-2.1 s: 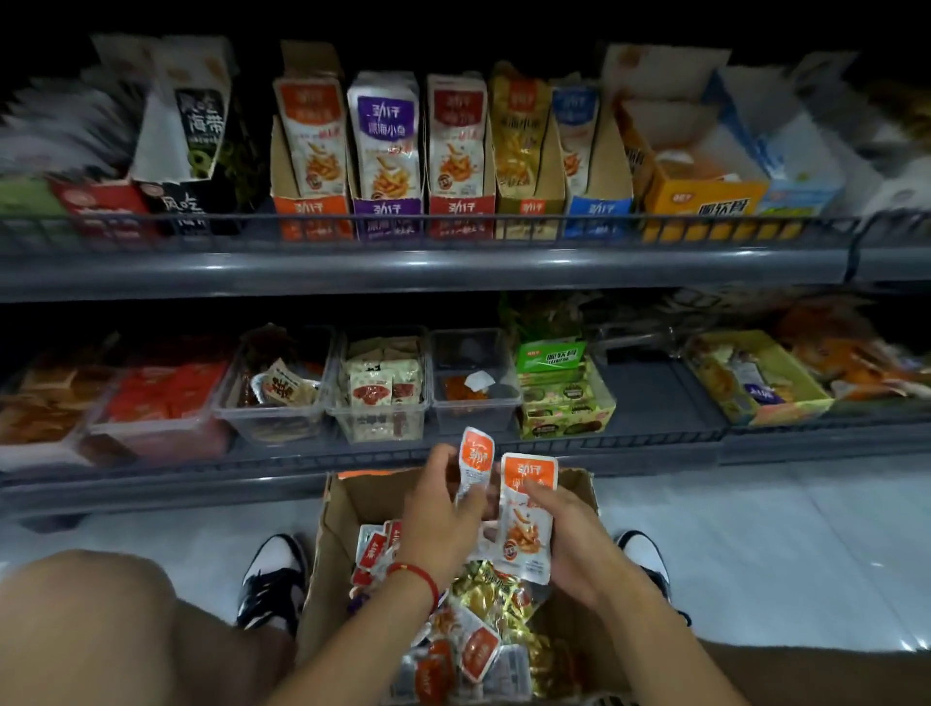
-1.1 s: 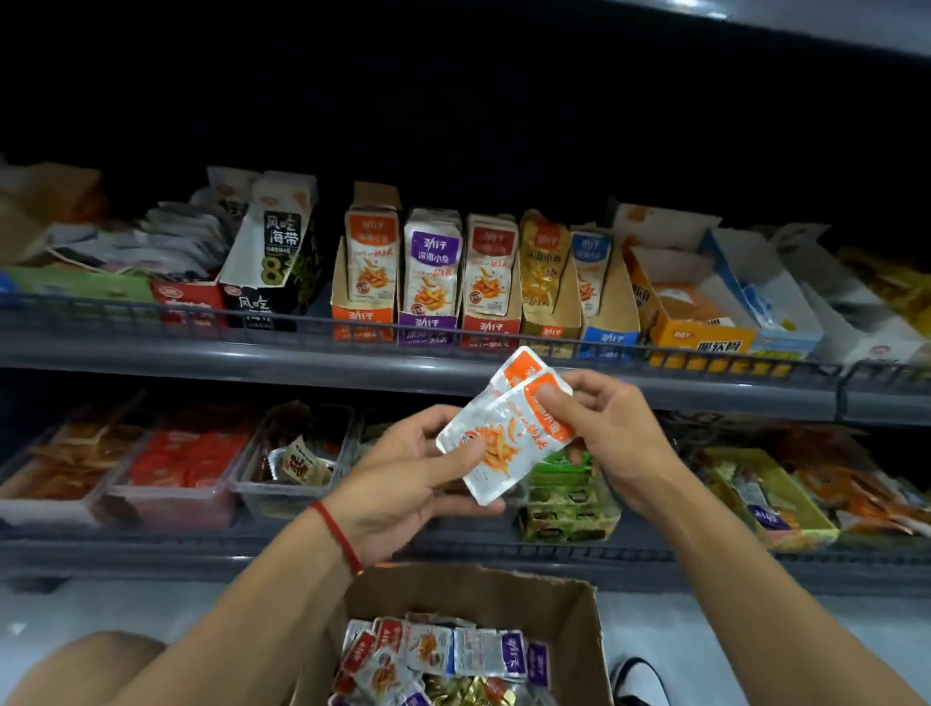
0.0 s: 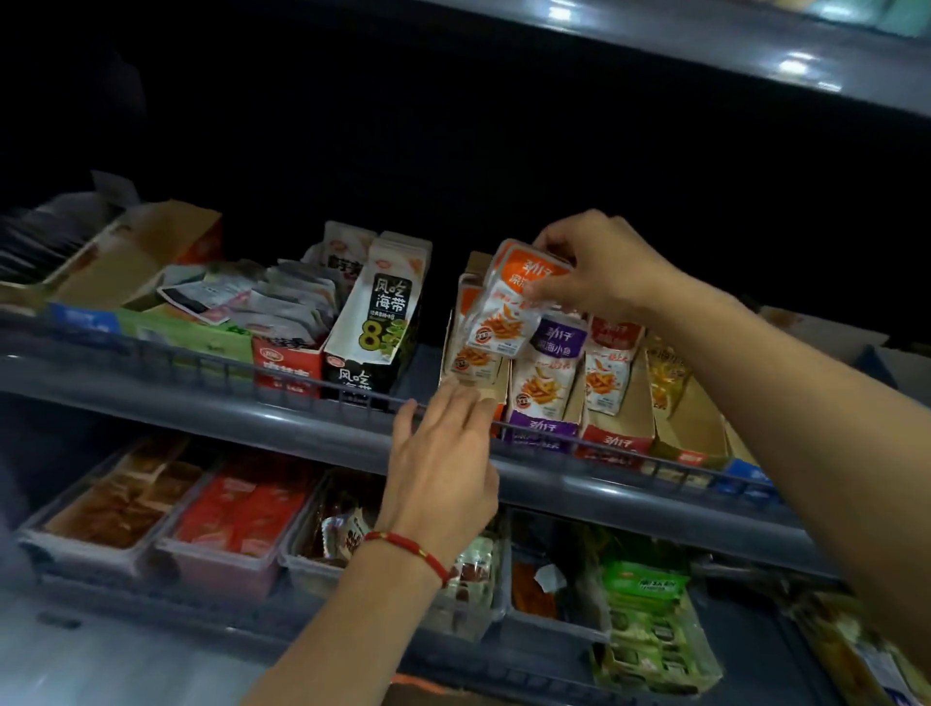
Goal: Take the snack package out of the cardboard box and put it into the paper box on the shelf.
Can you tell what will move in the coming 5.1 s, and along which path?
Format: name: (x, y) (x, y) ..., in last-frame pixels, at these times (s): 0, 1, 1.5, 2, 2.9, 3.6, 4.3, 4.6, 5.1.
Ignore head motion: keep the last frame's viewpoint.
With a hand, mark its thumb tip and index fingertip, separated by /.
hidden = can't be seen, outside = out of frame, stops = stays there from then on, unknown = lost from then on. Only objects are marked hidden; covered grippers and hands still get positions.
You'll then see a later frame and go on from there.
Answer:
orange and white snack packets: (508, 301) (472, 341) stops
left hand: (486, 453)/(497, 390) (488, 460)/(489, 391) (487, 464)/(487, 392) (486, 466)/(486, 394) outside outside outside outside outside
right hand: (521, 288)/(528, 257) (490, 308)/(495, 280) (493, 300)/(498, 277) (496, 296)/(504, 280) outside outside outside outside outside

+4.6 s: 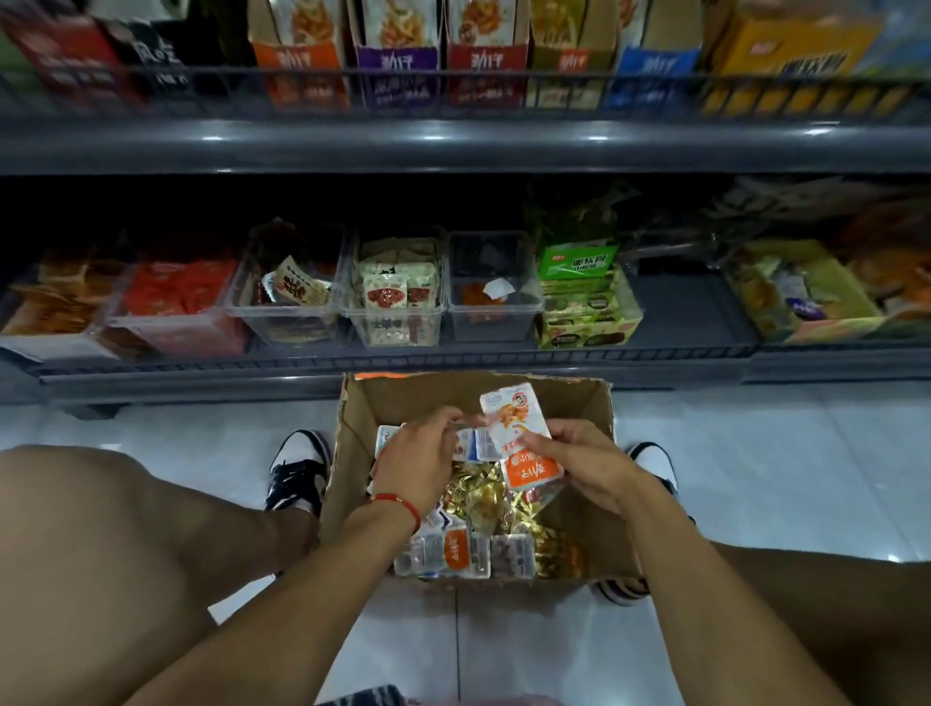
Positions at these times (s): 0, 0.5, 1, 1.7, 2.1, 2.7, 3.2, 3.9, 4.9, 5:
orange and white snack packets: (521, 435) (506, 431) (491, 409) (453, 228) (391, 83) outside outside outside stops
left hand: (449, 429)/(458, 425) (456, 444)/(494, 398) (466, 415)/(453, 373) (418, 261)/(416, 194) (364, 137)/(330, 49) (314, 118)/(298, 12) (325, 122)/(312, 21) (325, 136)/(318, 42) (332, 131)/(328, 32) (353, 129)/(353, 29)
right hand: (519, 438)/(515, 446) (514, 407)/(492, 423) (506, 414)/(509, 390) (484, 197)/(484, 207) (409, 42)/(421, 32) outside outside outside outside outside

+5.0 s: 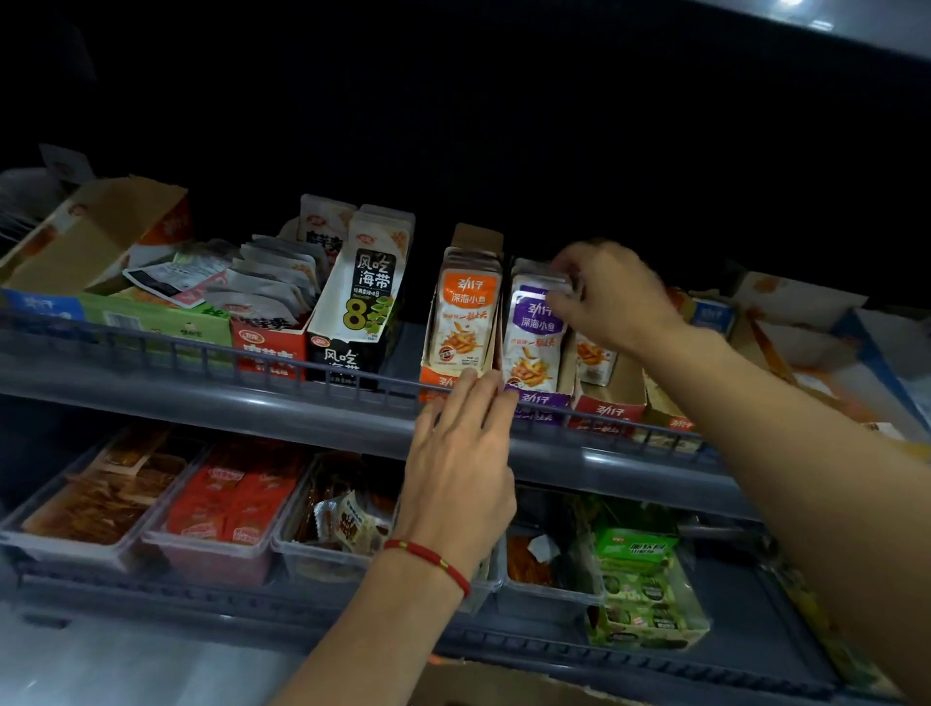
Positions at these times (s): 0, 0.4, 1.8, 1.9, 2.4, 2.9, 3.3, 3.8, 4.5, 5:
purple and white snack packets: hidden hidden hidden hidden hidden outside outside outside (557, 590) (590, 313)
left hand: (495, 453)/(516, 383) (522, 458)/(550, 381) outside outside outside outside outside outside (562, 660)/(565, 600) (495, 449)/(483, 414)
right hand: (545, 296)/(558, 257) (535, 356)/(540, 268) outside outside outside outside outside outside (591, 595)/(600, 567) (608, 320)/(617, 278)

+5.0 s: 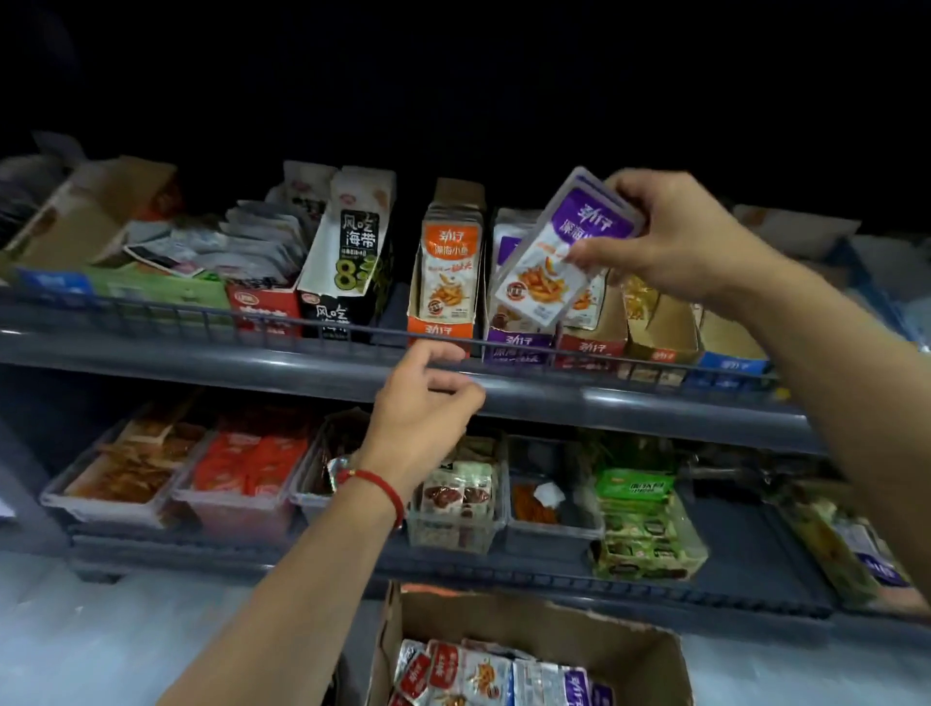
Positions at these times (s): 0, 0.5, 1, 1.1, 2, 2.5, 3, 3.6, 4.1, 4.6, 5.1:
purple and white snack packets: (564, 250) (524, 288) stops
blue and white snack packets: hidden hidden hidden hidden hidden hidden hidden outside outside outside (543, 666)
left hand: (478, 385)/(465, 354) (473, 380)/(465, 347) (474, 390)/(470, 357) (476, 397)/(474, 366) outside outside outside outside outside outside (548, 647)/(568, 664)
right hand: (574, 252)/(584, 211) (528, 283)/(529, 232) (540, 264)/(540, 214) (546, 273)/(551, 232) outside outside outside outside outside outside outside/(561, 683)

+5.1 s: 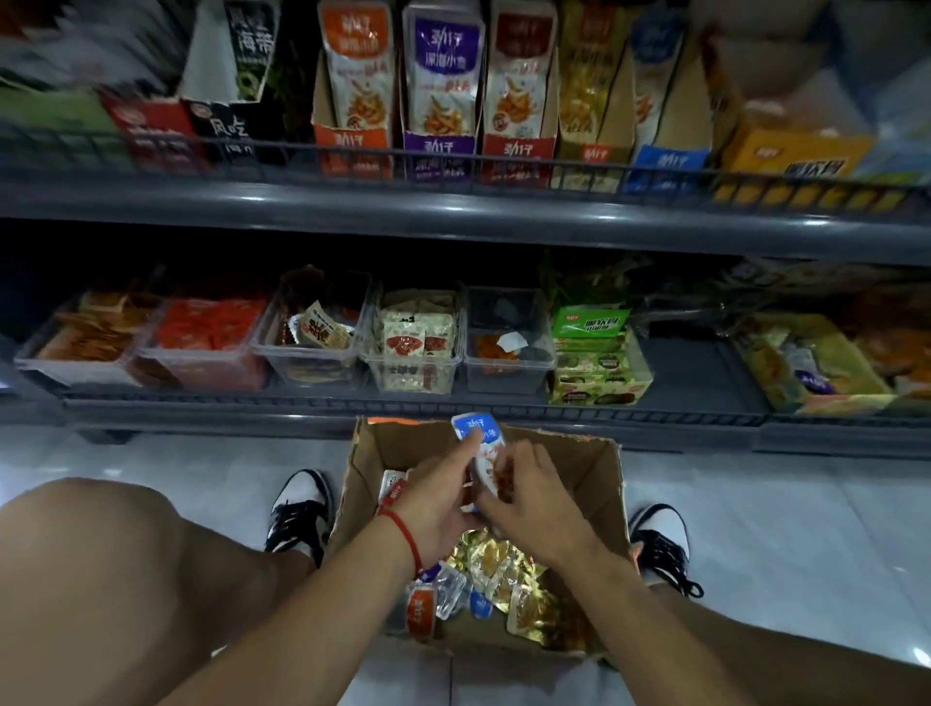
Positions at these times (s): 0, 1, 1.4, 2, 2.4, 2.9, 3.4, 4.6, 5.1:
blue and white snack packets: (480, 456) (596, 313) (670, 166) (678, 50) (662, 77) (657, 83) stops
left hand: (483, 440)/(504, 455) (584, 355)/(587, 305) (592, 262)/(577, 190) (532, 186)/(538, 135) (545, 188)/(560, 135) (535, 196)/(552, 144) (628, 213)/(669, 146) (652, 197)/(680, 125) (632, 209)/(676, 132)
right hand: (475, 492)/(496, 468) (605, 309)/(608, 258) (689, 170)/(700, 132) (685, 43)/outside (663, 71)/(671, 21) (671, 65)/(679, 25) (664, 71)/(677, 38) (661, 68)/(684, 21) (702, 43)/(707, 10)

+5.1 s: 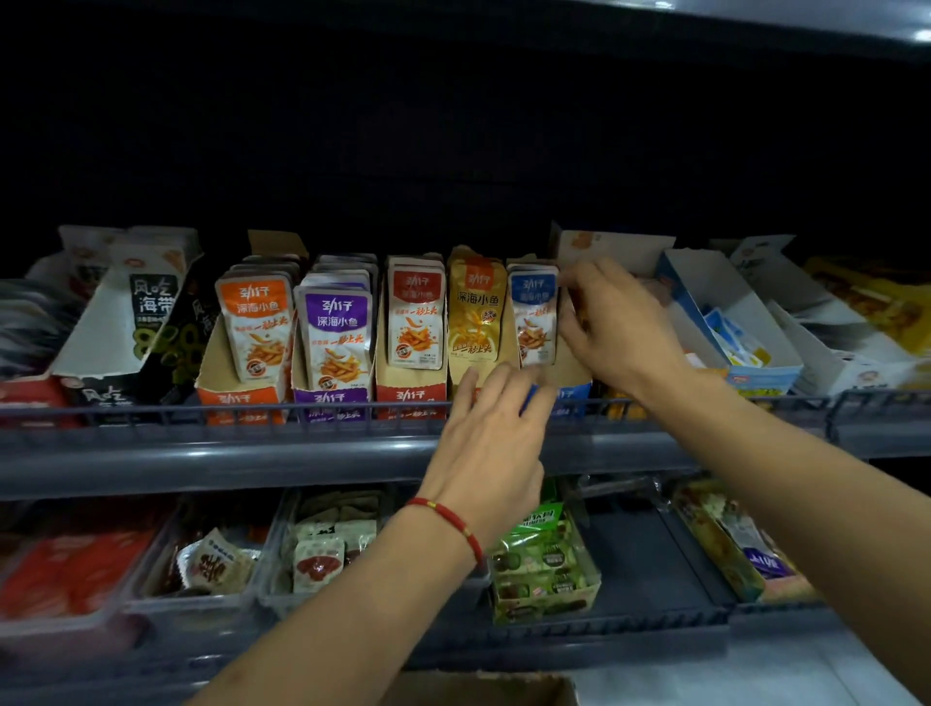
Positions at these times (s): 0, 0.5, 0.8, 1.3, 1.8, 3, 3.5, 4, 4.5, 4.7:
purple and white snack packets: hidden outside outside outside outside outside outside (366, 616) (425, 534) (434, 507)
single blue and white snack packet: hidden hidden hidden hidden hidden outside (457, 686) (431, 638) (488, 533) (538, 432)
left hand: (523, 454)/(551, 381) outside outside outside outside outside outside/(372, 681) (398, 628)/(414, 595) (446, 586)/(443, 507) (449, 542)/(441, 480)
right hand: (561, 305)/(560, 280) outside outside outside outside outside (459, 684)/(472, 636) (418, 644)/(466, 539) (510, 484)/(523, 487) (571, 382)/(577, 390)

